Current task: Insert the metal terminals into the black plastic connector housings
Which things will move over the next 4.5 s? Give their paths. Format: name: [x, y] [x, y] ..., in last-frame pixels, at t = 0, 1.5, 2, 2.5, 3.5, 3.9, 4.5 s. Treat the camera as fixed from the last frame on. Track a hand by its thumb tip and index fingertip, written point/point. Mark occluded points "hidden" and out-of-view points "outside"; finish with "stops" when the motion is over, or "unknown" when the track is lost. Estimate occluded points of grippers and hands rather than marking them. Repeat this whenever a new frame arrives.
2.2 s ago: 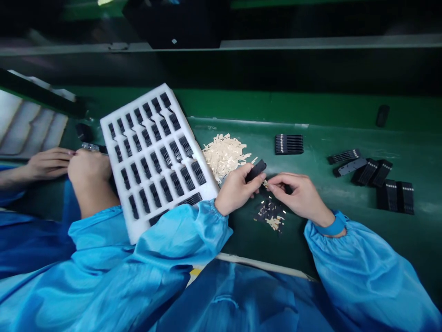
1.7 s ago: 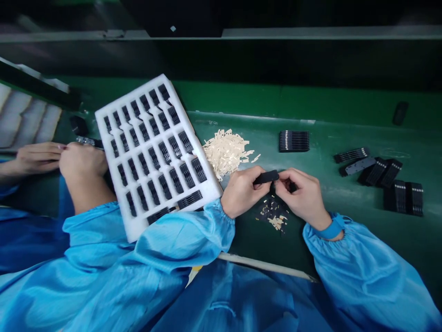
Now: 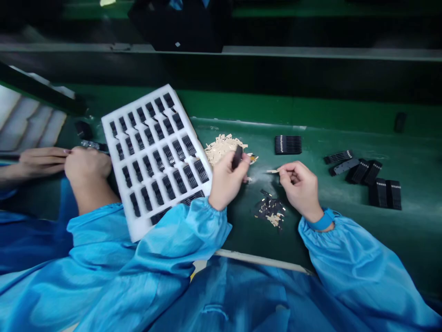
flat black plastic housing: [238, 156] [252, 155] [255, 157] [266, 176] [271, 172] stops
small black and gold terminal strip: [253, 160] [261, 159] [263, 162] [273, 171] [281, 172] [279, 174] [278, 175]
left hand: [250, 161]/[248, 164] [257, 159]/[257, 161] [260, 163]/[258, 165] [267, 178]/[264, 170] [270, 180]/[270, 179] [271, 181]/[272, 182] [271, 181]/[274, 181]

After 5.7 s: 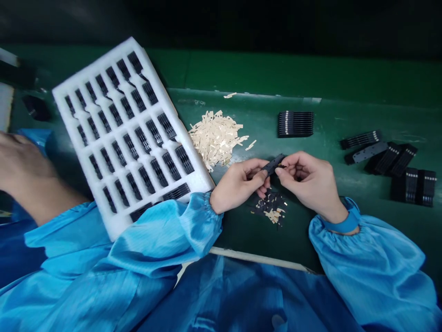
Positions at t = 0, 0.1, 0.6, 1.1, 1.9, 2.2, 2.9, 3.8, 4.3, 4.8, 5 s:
flat black plastic housing: [274, 164] [274, 164] [269, 161] [273, 166] [275, 167] [276, 168] [278, 164] [279, 171] stops
left hand: [270, 173]/[275, 172] [269, 174]/[276, 171] [267, 171]/[269, 169] [273, 177]/[268, 175] [274, 178]/[271, 175] [273, 179]/[272, 175] [281, 176]/[273, 175] [274, 176]/[277, 181] stops
right hand: [277, 171]/[283, 172] [277, 171]/[284, 172] [286, 165]/[290, 159] [282, 166]/[284, 168] [282, 167]/[288, 170] [283, 164]/[287, 168] [284, 163]/[287, 163] [297, 161]/[297, 164] stops

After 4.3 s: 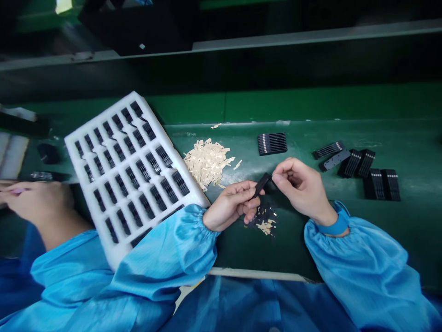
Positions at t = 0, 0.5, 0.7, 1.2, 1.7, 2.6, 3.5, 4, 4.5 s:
flat black plastic housing: [261, 184] [262, 184] [263, 185] [262, 182] [266, 193] [261, 181] [263, 152] [267, 152] [267, 152]
left hand: [257, 189]/[262, 194] [259, 189]/[263, 195] [259, 190]/[263, 196] [258, 187]/[263, 193] [260, 195]/[265, 200] [255, 187]/[263, 186] [248, 176]/[260, 184] [241, 171]/[245, 172] [251, 180]/[248, 172]
right hand: [274, 176]/[276, 177] [274, 175]/[276, 179] [273, 175]/[276, 179] [272, 169]/[267, 164] [274, 174]/[263, 187] [264, 180]/[268, 178] [277, 157]/[273, 154] [262, 190]/[264, 189] [262, 191]/[265, 195]

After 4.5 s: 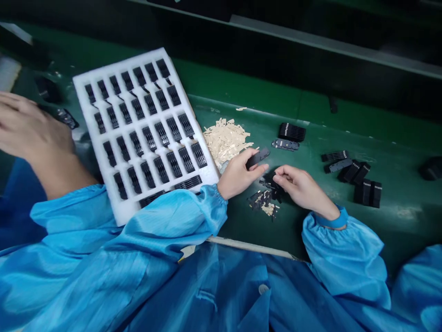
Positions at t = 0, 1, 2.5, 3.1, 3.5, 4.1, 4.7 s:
flat black plastic housing: [258, 158] [259, 163] [259, 162] [259, 162] [255, 158] [259, 164] [239, 146]
small black and gold terminal strip: hidden [269, 172] [270, 169] [270, 167] [273, 163] [269, 168] [253, 147]
left hand: [266, 166]/[263, 159] [264, 171]/[254, 173] [266, 169]/[267, 163] [266, 167]/[257, 171] [253, 164]/[255, 164] [264, 169]/[262, 169] [252, 147]/[249, 151]
right hand: [273, 178]/[274, 182] [273, 173]/[272, 176] [273, 170]/[273, 174] [277, 167]/[276, 171] [277, 167]/[276, 170] [275, 169]/[274, 170] [280, 161]/[277, 160]

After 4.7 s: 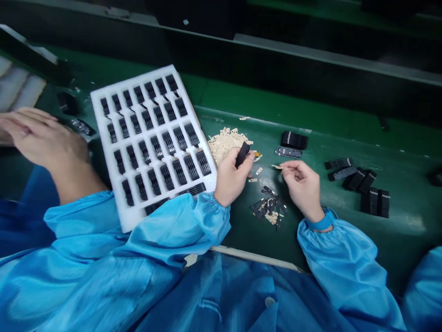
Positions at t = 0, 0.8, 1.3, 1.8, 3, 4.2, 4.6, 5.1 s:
flat black plastic housing: [242, 154] [248, 158] [271, 182] [272, 169] stops
small black and gold terminal strip: [256, 155] [260, 156] [278, 175] [283, 169] [279, 169] [279, 168] hidden hidden
left hand: [255, 155]/[253, 159] [256, 158]/[255, 158] [271, 185]/[272, 178] [270, 175]/[270, 176] [273, 177]/[275, 175] [273, 178]/[277, 174] [272, 178]/[276, 175] [271, 179]/[273, 175]
right hand: [284, 169]/[280, 167] [289, 163]/[282, 175] [278, 177]/[280, 181] [280, 171]/[284, 173] [275, 172]/[280, 176] [276, 172]/[279, 174] [277, 172]/[279, 174] [280, 172]/[281, 172]

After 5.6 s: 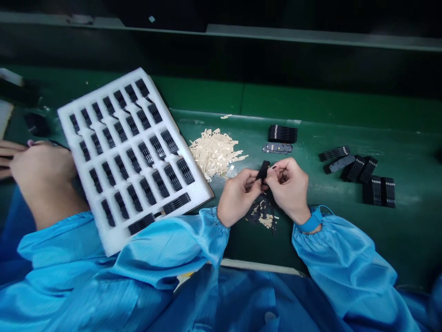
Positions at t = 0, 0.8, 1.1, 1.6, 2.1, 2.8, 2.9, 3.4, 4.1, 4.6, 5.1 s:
flat black plastic housing: [263, 172] [264, 171] [264, 171] [265, 174] [265, 175] [266, 178] [267, 176] [266, 176] [268, 186] [269, 184] [270, 178]
left hand: [263, 181]/[264, 177] [266, 179]/[266, 179] [266, 181]/[267, 179] [265, 182]/[268, 186] [263, 180]/[266, 185] [264, 182]/[267, 188] [265, 183]/[267, 189] [266, 183]/[266, 188] [267, 187]/[271, 195] [266, 186]/[270, 194] [263, 183]/[269, 185]
right hand: [270, 171]/[273, 172] [278, 167]/[277, 167] [272, 168]/[274, 171] [271, 171]/[273, 167] [271, 173]/[272, 171] [279, 168]/[281, 174] [279, 168]/[281, 173] [277, 165]/[280, 171] [279, 172]/[272, 180] [277, 170]/[268, 179] [265, 180]/[266, 173]

